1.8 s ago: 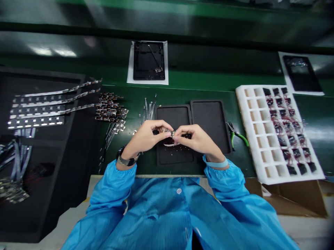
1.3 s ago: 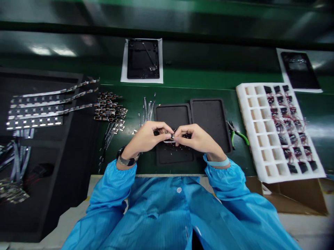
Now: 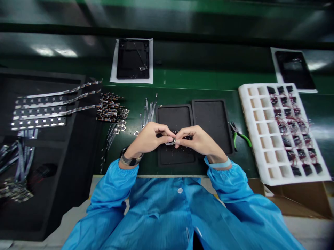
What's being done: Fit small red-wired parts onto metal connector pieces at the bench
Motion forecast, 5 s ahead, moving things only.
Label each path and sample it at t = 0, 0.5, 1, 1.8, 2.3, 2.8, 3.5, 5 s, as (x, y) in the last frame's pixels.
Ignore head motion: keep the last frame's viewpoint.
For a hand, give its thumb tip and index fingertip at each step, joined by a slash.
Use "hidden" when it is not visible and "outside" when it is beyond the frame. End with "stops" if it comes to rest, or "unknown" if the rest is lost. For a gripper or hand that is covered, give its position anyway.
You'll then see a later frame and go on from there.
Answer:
flex cable with metal connector board: (171, 141) (158, 134) (165, 91) (294, 59) (236, 77) stops
stack of black red-wired speakers: (296, 171) (296, 171) (296, 171) (296, 171) (296, 171) (296, 171) (296, 171) (309, 178)
left hand: (174, 139)/(175, 138) (169, 137)/(167, 130) (231, 100)/(224, 93) outside (283, 66)/(280, 67) (177, 138)/(177, 124) (164, 157)/(172, 142) (284, 156)/(280, 157)
right hand: (175, 143)/(175, 143) (202, 114)/(196, 118) (189, 121)/(186, 124) unknown

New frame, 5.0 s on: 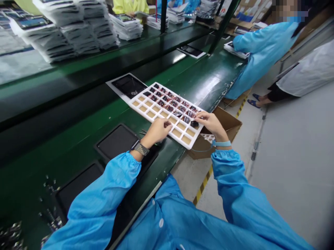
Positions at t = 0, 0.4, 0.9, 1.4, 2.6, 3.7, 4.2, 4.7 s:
stack of black red-wired speakers: (194, 124) (174, 127) (129, 138) (116, 142) (118, 140) (111, 140) stops
left hand: (172, 127)/(172, 128) (173, 128)/(172, 125) (130, 137)/(128, 137) (111, 138)/(111, 140) (116, 145)/(122, 137) (113, 142)/(114, 138) stops
right hand: (194, 119)/(195, 121) (171, 122)/(173, 124) (128, 144)/(126, 134) (114, 149)/(113, 138) (156, 131)/(154, 129) (193, 116)/(191, 114) (194, 119)/(196, 119) (202, 113)/(202, 114)

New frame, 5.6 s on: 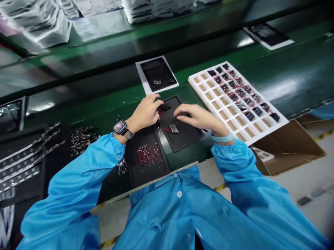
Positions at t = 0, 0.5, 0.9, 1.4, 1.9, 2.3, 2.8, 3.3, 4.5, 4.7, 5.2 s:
stack of black red-wired speakers: (174, 128) (174, 118) (170, 113) (172, 112) (168, 114) (168, 114) (168, 115) (168, 114) hidden hidden hidden
stack of black red-wired speakers: (275, 117) (275, 117) (275, 117) (275, 117) (281, 118) (278, 113) (300, 118) (224, 117) (184, 125) (173, 120) (177, 120)
left hand: (161, 113)/(164, 105) (174, 123)/(169, 117) (174, 115)/(169, 105) (173, 117)/(171, 108) (169, 118)/(169, 111) (170, 118)/(169, 111) (169, 118)/(168, 111) (170, 117)/(169, 106) (174, 123)/(169, 116) (173, 122)/(172, 110) (171, 124)/(177, 112)
right hand: (178, 118)/(175, 119) (241, 114)/(237, 115) (270, 121)/(265, 121) (274, 123)/(269, 124) (275, 120)/(278, 116) (268, 116)/(271, 114) (309, 110)/(303, 115) (220, 118)/(217, 117) (183, 126)/(182, 126) (193, 125)/(192, 127) (179, 126)/(179, 121)

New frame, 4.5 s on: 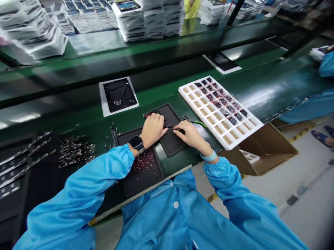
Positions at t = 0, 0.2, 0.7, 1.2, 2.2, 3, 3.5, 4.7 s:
stack of black red-wired speakers: (176, 130) (166, 125) (170, 125) (163, 124) hidden (163, 123) stops
flex cable with metal connector board: hidden hidden hidden hidden (103, 152) (132, 134) (134, 136) (133, 141)
left hand: (166, 128)/(162, 122) (166, 128)/(165, 117) (164, 129)/(169, 119) (119, 133)/(117, 122) (104, 156)/(99, 159) (129, 135)/(128, 132) (131, 136)/(130, 135) (132, 139)/(131, 139)
right hand: (175, 131)/(175, 131) (184, 129)/(183, 131) (172, 131)/(171, 127) (170, 127)/(165, 125) (128, 138)/(131, 140) (138, 136)/(137, 137) (137, 137)/(138, 140) (135, 142)/(138, 144)

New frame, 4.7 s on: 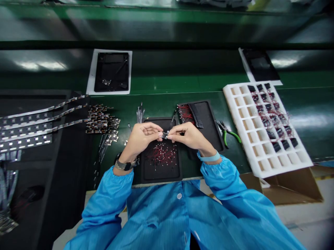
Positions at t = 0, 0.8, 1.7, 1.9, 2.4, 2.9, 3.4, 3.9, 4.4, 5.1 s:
flex cable with metal connector board: (165, 135) (140, 115) (145, 120) (146, 121) (151, 128) (163, 140) (164, 141) (163, 140) (164, 141) (163, 145)
small red-wired part: hidden hidden (154, 146) (156, 143) (165, 138) (165, 143) (164, 143) (164, 143) (164, 144) (163, 147)
left hand: (165, 134)/(163, 131) (137, 118)/(133, 114) (139, 119)/(139, 117) (143, 121)/(143, 115) (153, 129)/(151, 122) (162, 142)/(163, 140) (162, 143)/(163, 142) (162, 142)/(164, 142) (162, 143)/(164, 143) (162, 145)/(162, 145)
right hand: (167, 137)/(167, 139) (159, 148)/(157, 144) (155, 146)/(153, 148) (157, 144)/(156, 145) (165, 139)/(166, 140) (165, 145)/(165, 146) (164, 146)/(165, 147) stops

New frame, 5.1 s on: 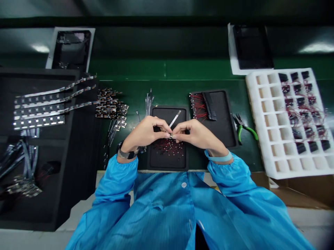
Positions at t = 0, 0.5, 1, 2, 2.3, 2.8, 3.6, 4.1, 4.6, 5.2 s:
flex cable with metal connector board: (171, 135) (171, 137) (187, 91) (266, 37) (238, 50) (213, 54) stops
flex cable with metal connector board: hidden hidden hidden hidden hidden hidden hidden hidden (140, 148) (169, 127)
left hand: (171, 135)/(171, 135) (171, 137)/(171, 135) (199, 93)/(204, 95) (272, 29)/(279, 23) (247, 44)/(249, 40) (217, 41)/(215, 45) (128, 142)/(128, 137) (136, 134)/(137, 127) (138, 151)/(140, 151) (168, 130)/(166, 127)
right hand: (172, 137)/(172, 138) (170, 140)/(170, 141) (218, 117)/(224, 113) (219, 124)/(215, 121) (218, 126)/(216, 122) (218, 126)/(216, 124) (201, 132)/(203, 134) (184, 132)/(186, 133) (184, 136)/(184, 137) (183, 134)/(181, 134)

